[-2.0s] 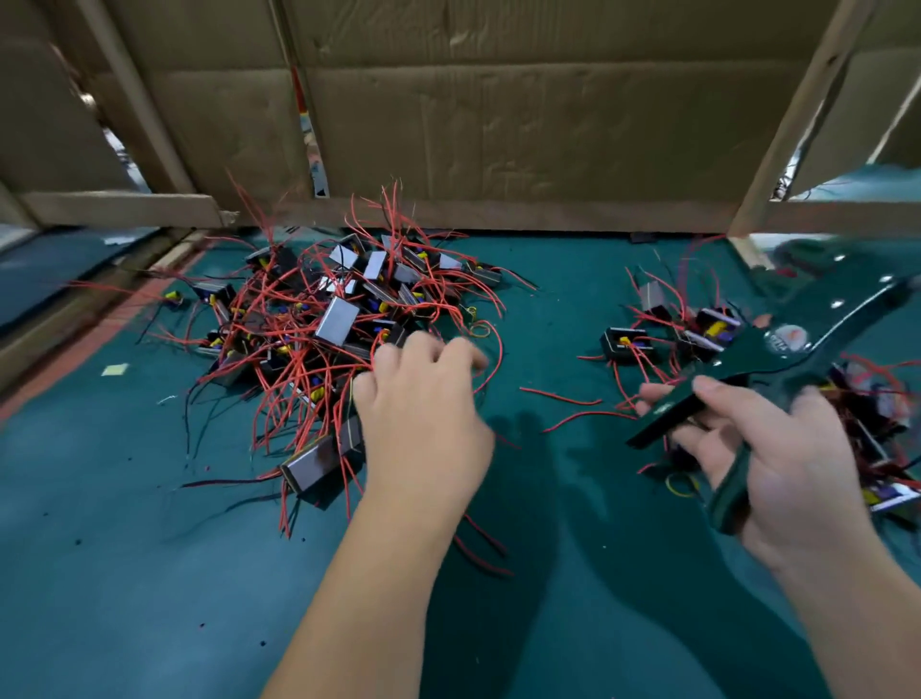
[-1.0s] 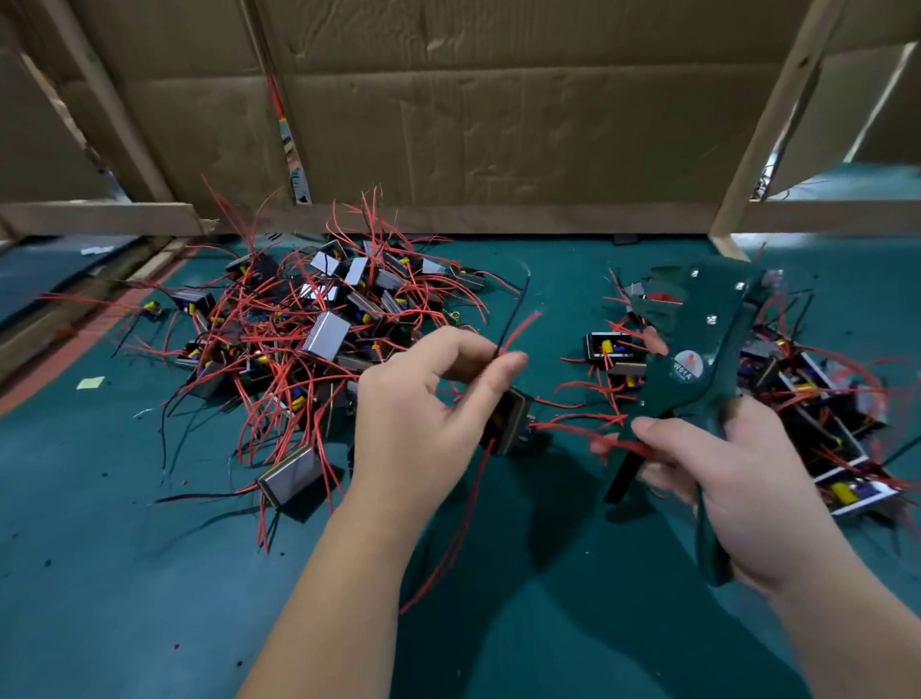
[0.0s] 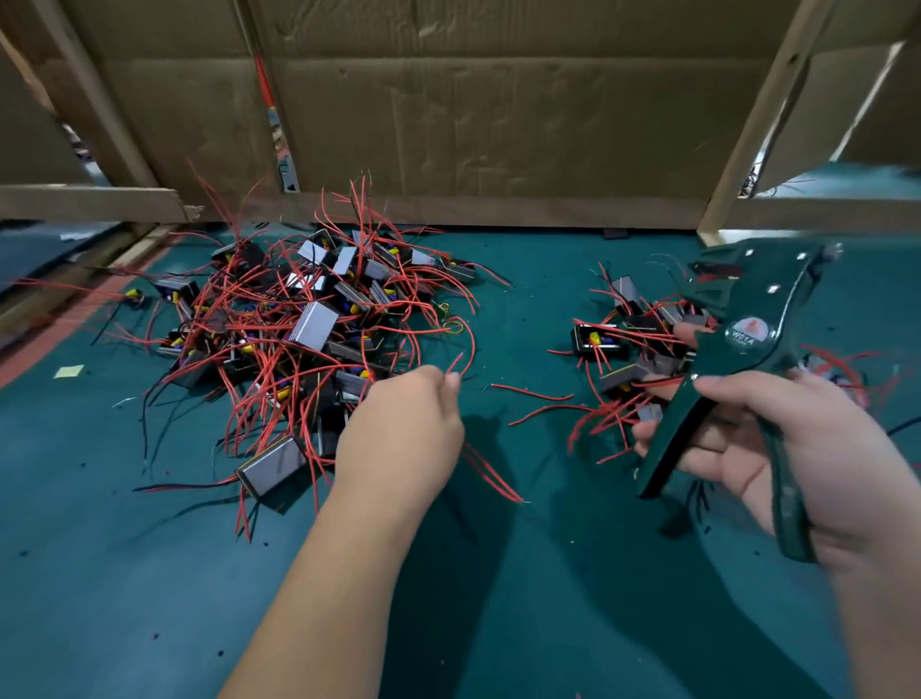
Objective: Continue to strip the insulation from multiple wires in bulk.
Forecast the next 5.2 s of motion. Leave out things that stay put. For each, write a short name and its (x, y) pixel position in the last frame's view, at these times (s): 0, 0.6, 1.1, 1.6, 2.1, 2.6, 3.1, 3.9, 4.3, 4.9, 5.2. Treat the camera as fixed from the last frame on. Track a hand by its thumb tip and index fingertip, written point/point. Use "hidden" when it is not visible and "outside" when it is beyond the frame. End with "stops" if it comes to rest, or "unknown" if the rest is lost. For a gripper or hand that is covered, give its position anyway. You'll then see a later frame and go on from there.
green wire stripper: (744, 343) (566, 389) (689, 356) (651, 384) (606, 418) (591, 415) (590, 427) (585, 437) (575, 446) (641, 398) (560, 430)
small black module with red wires: hidden hidden (449, 441) (449, 441) (450, 441) hidden hidden hidden hidden (452, 430) (472, 431)
left hand: (455, 366)/(441, 405) (444, 362)/(442, 400) (466, 333)/(500, 354) unknown
right hand: (683, 393)/(657, 368) (537, 443)/(498, 404) (665, 396)/(602, 374) unknown

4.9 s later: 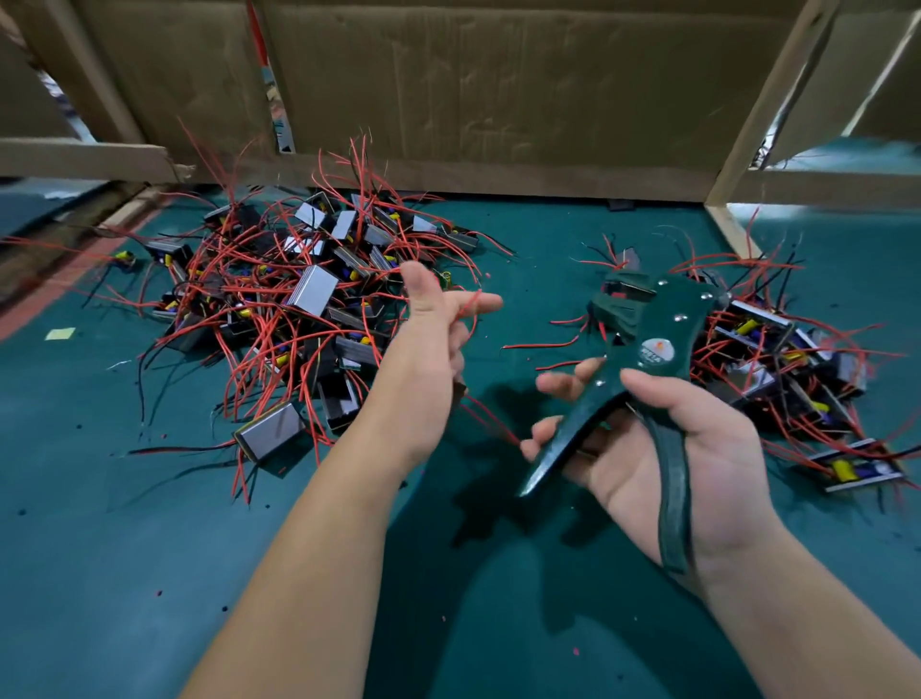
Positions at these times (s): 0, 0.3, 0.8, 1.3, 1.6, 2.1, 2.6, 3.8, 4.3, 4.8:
green wire stripper: (652, 360) (570, 391) (728, 312) (730, 313) (742, 318) (681, 335) (654, 321) (605, 364) (585, 386) (589, 393)
small black module with red wires: (456, 393) (476, 395) (642, 278) hidden hidden hidden hidden (674, 328) stops
small black module with red wires: hidden hidden (422, 388) (422, 388) (422, 388) (419, 386) (453, 410) (442, 385) (419, 392) (406, 406)
left hand: (398, 235)/(509, 298) (344, 243)/(502, 260) (388, 252)/(455, 242) (400, 362)/(428, 337) (400, 303)/(405, 300) (424, 351)/(379, 351) (460, 354)/(427, 356) (490, 286)/(496, 298) (481, 318)/(476, 327) (487, 342)/(479, 350)
right hand: (631, 383)/(573, 377) (557, 463)/(468, 420) (661, 353)/(616, 310) (671, 349)/(647, 308) (682, 360)/(659, 289) (694, 358)/(562, 332) (670, 321)/(582, 317) (629, 345)/(509, 411) (616, 398)/(506, 461) (597, 412)/(541, 483)

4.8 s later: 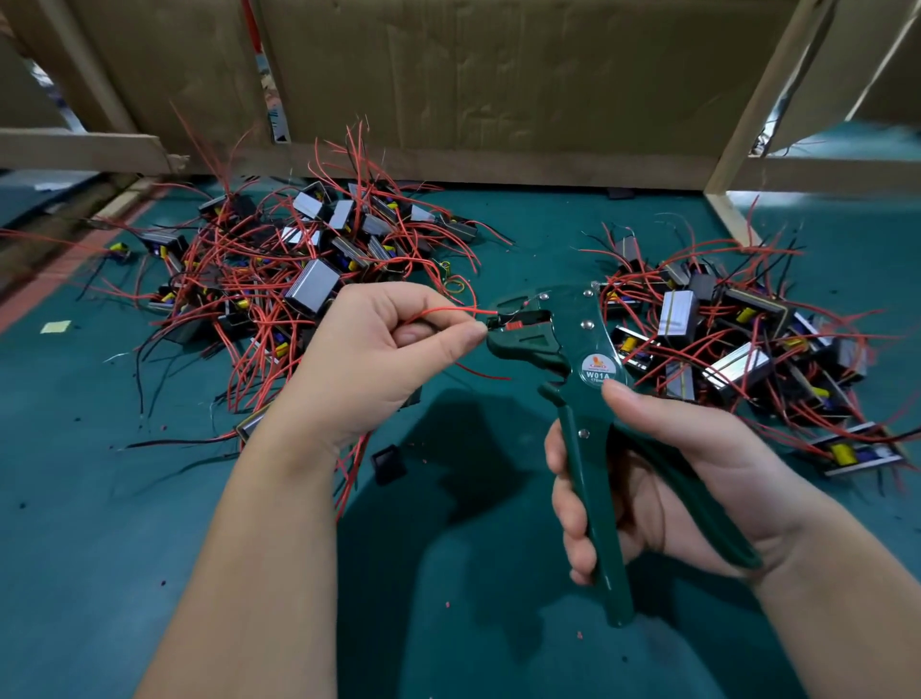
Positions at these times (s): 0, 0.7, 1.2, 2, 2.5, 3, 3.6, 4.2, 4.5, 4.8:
green wire stripper: (594, 379) (610, 350) (583, 368) (600, 365) (576, 359) (724, 299) (685, 311) (646, 324) (671, 313) (646, 321)
small black module with red wires: (410, 395) hidden hidden hidden (496, 361) hidden hidden hidden hidden hidden
small black module with red wires: hidden hidden hidden hidden hidden hidden hidden (548, 313) (550, 304) (571, 315)
left hand: (490, 330)/(482, 338) (495, 306)/(495, 363) (472, 286)/(480, 327) (467, 286)/(477, 333) (415, 232)/(479, 306) (390, 334)/(419, 266) (436, 272)/(431, 245) (491, 380)/(567, 339) (530, 376)/(577, 361) (524, 404)/(578, 412)
right hand: (604, 398)/(547, 470) (602, 360)/(536, 402) (593, 420)/(511, 444) (546, 396)/(556, 452) (564, 428)/(477, 405) (661, 352)/(640, 324) (638, 367)/(581, 300) (657, 375)/(535, 324) (687, 372)/(557, 316) (652, 397)/(533, 345)

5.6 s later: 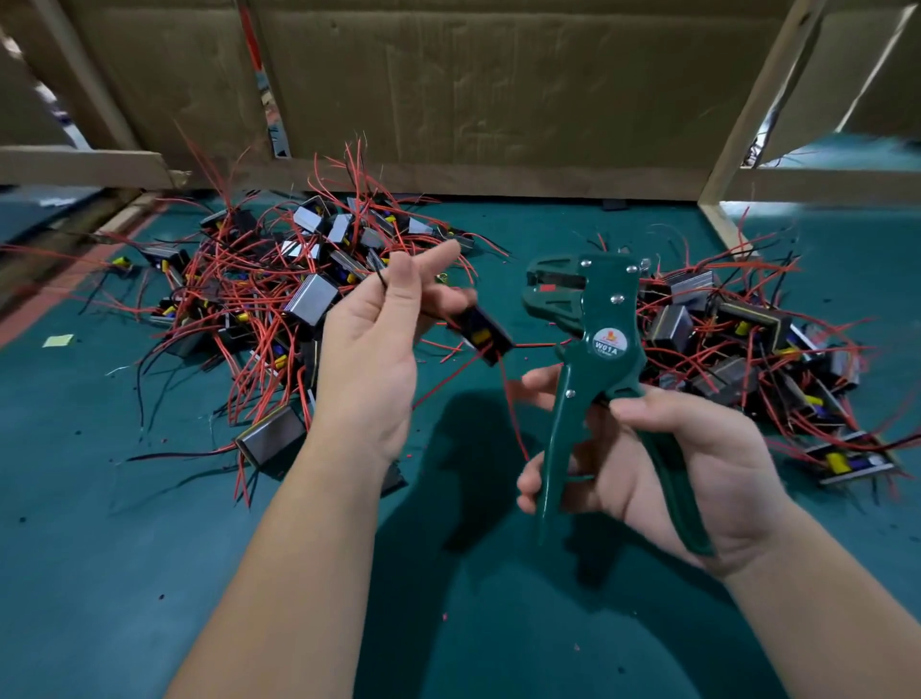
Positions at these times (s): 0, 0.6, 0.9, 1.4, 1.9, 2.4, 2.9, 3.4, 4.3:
green wire stripper: (604, 353) (591, 363) (593, 364) (589, 373) (601, 371) (602, 363) (572, 377) (571, 379) (604, 349)
small black module with red wires: (484, 334) hidden hidden hidden hidden hidden hidden hidden (557, 333)
left hand: (409, 254)/(458, 254) (488, 304)/(503, 325) (484, 305)/(490, 324) (483, 312)/(486, 331) (478, 310)/(475, 301) (471, 296)/(477, 322) (474, 293)/(471, 323) (479, 297)/(473, 326) (315, 251)/(437, 241)
right hand: (620, 432)/(515, 391) (615, 406)/(497, 403) (616, 421)/(515, 423) (588, 445)/(519, 436) (564, 411)/(548, 441) (594, 408)/(529, 398) (569, 445)/(496, 430) (558, 448)/(507, 440) (570, 436)/(511, 371)

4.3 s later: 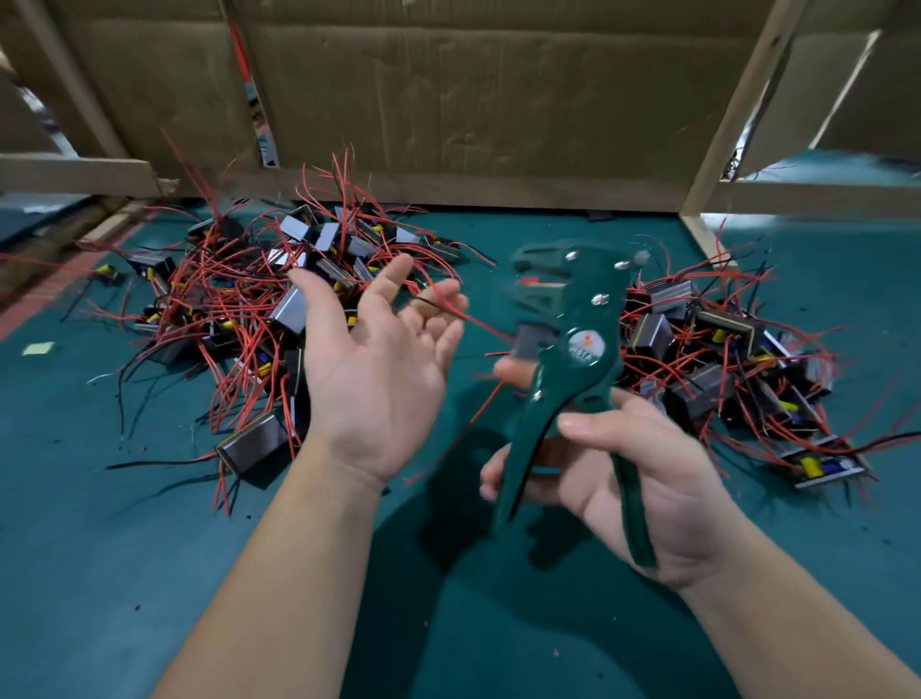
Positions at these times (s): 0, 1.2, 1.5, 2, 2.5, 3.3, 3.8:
green wire stripper: (581, 356) (624, 341) (643, 331) (633, 337) (547, 381) (667, 333) (564, 381)
small black module with red wires: (534, 340) (695, 309) stops
small black module with red wires: hidden hidden (458, 299) (547, 316) (467, 359) (439, 370) (443, 383)
left hand: (298, 260)/(420, 250) (403, 319)/(402, 294) (458, 340)/(516, 319) (475, 297)/(499, 341) (418, 272)/(446, 264) (433, 280)/(455, 283) (458, 291)/(465, 305)
right hand: (548, 442)/(492, 378) (584, 400)/(573, 370) (659, 380)/(532, 316) (662, 397)/(521, 342) (568, 460)/(446, 401) (688, 354)/(575, 310) (572, 433)/(482, 415)

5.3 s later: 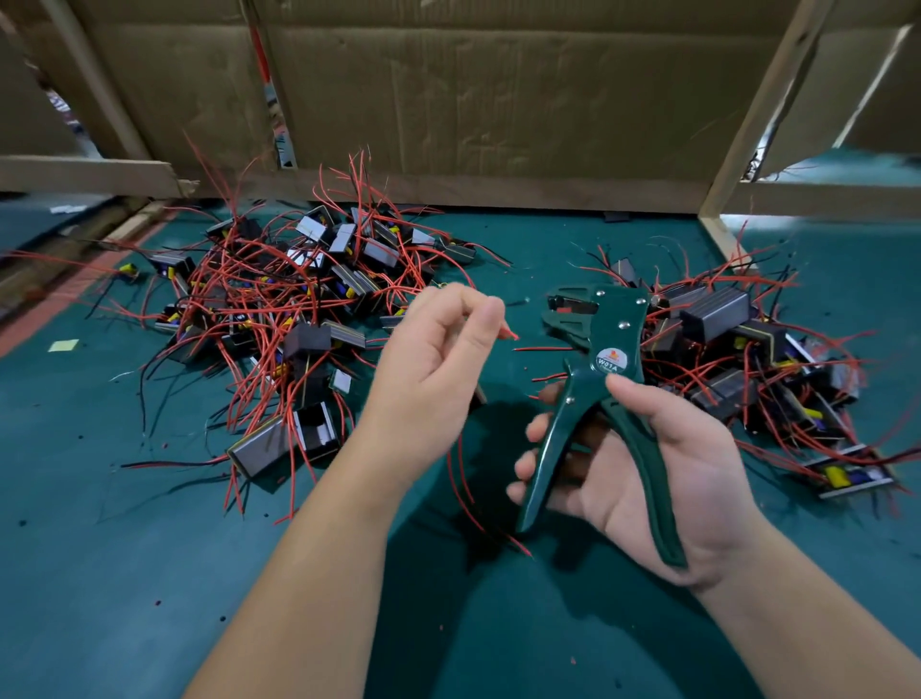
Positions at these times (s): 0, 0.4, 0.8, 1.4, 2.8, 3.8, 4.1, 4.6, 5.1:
green wire stripper: (609, 370) (576, 392) (583, 392) (591, 391) (634, 349) (780, 310) (724, 310) (613, 355) (647, 352)
small black module with red wires: (476, 395) (458, 386) hidden hidden (725, 347) hidden hidden hidden hidden
small black module with red wires: hidden hidden hidden hidden (478, 365) (478, 365) (478, 365) (461, 393) (489, 401)
left hand: (496, 302)/(508, 336) (473, 291)/(486, 307) (487, 302)/(491, 311) (477, 303)/(479, 330) (374, 359)/(366, 272) (446, 338)/(441, 373) (467, 360)/(476, 311) (473, 383)/(481, 356) (493, 341)/(499, 354)
right hand: (603, 381)/(536, 402) (580, 451)/(493, 437) (567, 450)/(499, 437) (587, 391)/(526, 452) (625, 398)/(552, 348) (718, 331)/(723, 326) (735, 352)/(619, 297) (607, 363)/(562, 370) (643, 337)/(603, 342)

